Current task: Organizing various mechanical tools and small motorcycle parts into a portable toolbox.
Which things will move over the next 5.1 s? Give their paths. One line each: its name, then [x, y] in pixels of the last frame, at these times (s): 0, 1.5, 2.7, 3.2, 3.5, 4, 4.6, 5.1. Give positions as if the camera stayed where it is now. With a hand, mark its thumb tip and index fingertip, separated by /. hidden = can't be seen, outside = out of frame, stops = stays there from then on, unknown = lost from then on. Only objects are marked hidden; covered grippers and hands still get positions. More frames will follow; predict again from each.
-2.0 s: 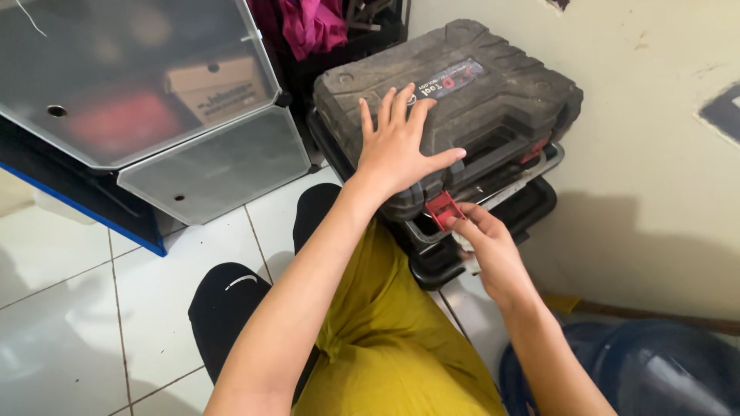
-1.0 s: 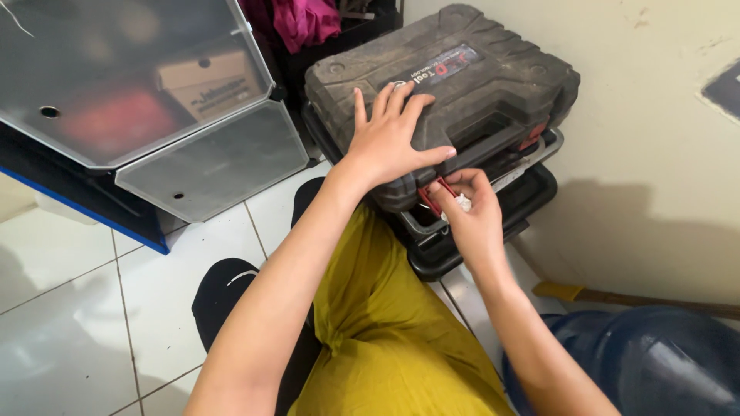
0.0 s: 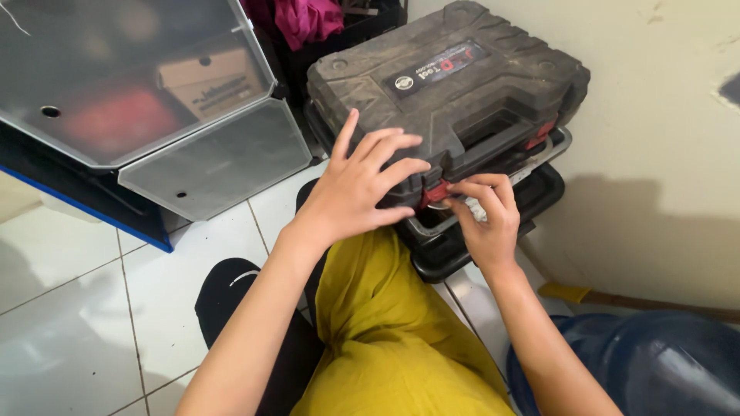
crumpled white tissue: [474, 207] [476, 189] [472, 209] [470, 219] [556, 170] [564, 169] [569, 139] [550, 154]
left hand: [409, 215]/[423, 167] [414, 210]/[416, 188] [416, 198]/[422, 179] [417, 201]/[422, 182] [418, 200]/[419, 177] stops
right hand: [448, 199]/[456, 187] [444, 180]/[461, 172] [444, 204]/[455, 189] [456, 197]/[460, 196] [551, 156]/[568, 143] [587, 127]/[573, 131] [558, 114]/[572, 112] [552, 126]/[550, 130]

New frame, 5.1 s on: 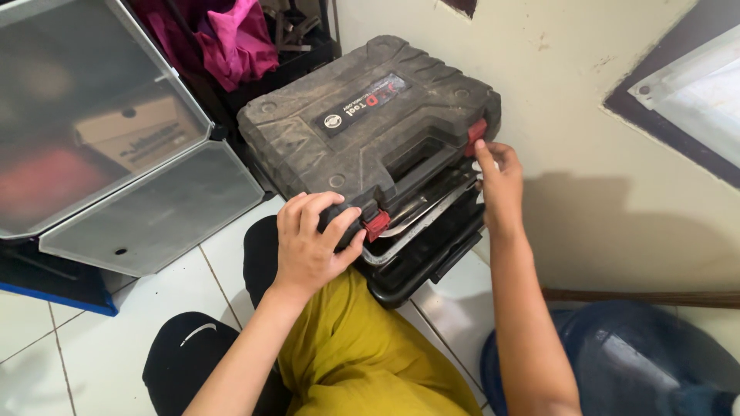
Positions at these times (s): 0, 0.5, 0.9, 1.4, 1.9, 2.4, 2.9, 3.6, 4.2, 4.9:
dark gray plastic toolbox with red latches: [370, 127] [375, 130] [374, 130] [376, 130] [374, 129] [372, 130] [369, 126] [377, 136] [381, 138] [396, 145]
crumpled white tissue: [483, 169] [420, 244] [410, 256] [399, 242] [407, 243] [447, 214] [453, 203] [484, 152] [515, 101] [472, 98]
left hand: [360, 231]/[354, 211] [362, 231]/[358, 212] [361, 231]/[355, 211] [362, 233]/[366, 205] [364, 231]/[364, 210] [364, 232]/[367, 213] [391, 172]/[363, 138] [287, 189]/[259, 177] [315, 186]/[296, 193] [331, 201]/[308, 200]
right hand: [479, 144]/[480, 147] [416, 218]/[410, 218] [393, 235]/[386, 239] [388, 205]/[386, 226] [384, 224]/[389, 233] [439, 191]/[443, 186] [449, 182]/[478, 153] [533, 136]/[527, 130] [501, 85]/[501, 78] [507, 102]/[506, 97]

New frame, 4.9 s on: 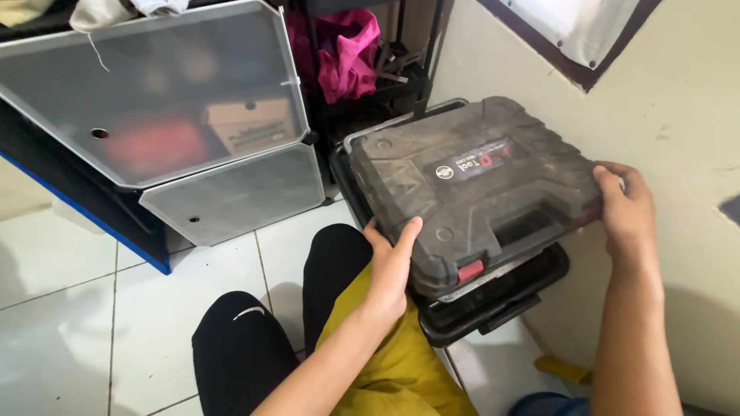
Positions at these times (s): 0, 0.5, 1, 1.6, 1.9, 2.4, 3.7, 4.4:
crumpled white tissue: [577, 162] [549, 152] [396, 142] [442, 124] [421, 115] [431, 108] [439, 159] [439, 159]
left hand: [415, 222]/[384, 215] [421, 192]/[401, 162] [392, 132]/[385, 133] [333, 128]/[336, 121] [338, 117]/[342, 109] [316, 114]/[321, 113] [324, 30]/[332, 27] [318, 32]/[323, 27]
right hand: [598, 172]/[595, 167] [554, 158]/[561, 133] [412, 157]/[404, 126] [446, 113]/[435, 98] [410, 108]/[416, 98] [420, 101]/[410, 110] outside outside

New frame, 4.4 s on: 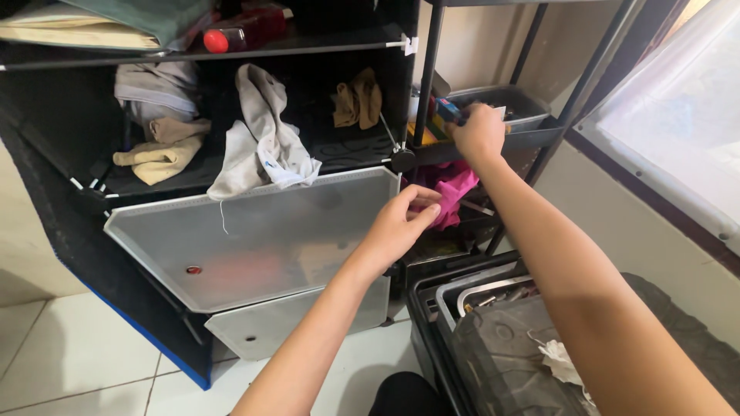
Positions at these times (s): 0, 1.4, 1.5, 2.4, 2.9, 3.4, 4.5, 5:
left hand: [438, 209]/[439, 199] [456, 207]/[440, 155] [457, 201]/[441, 152] [498, 109]/[493, 48] [489, 24]/outside [479, 38]/outside [485, 59]/[477, 19] [487, 62]/[477, 20]
right hand: [446, 129]/[461, 119] [488, 127]/[489, 110] [490, 129]/[492, 116] outside outside outside outside outside

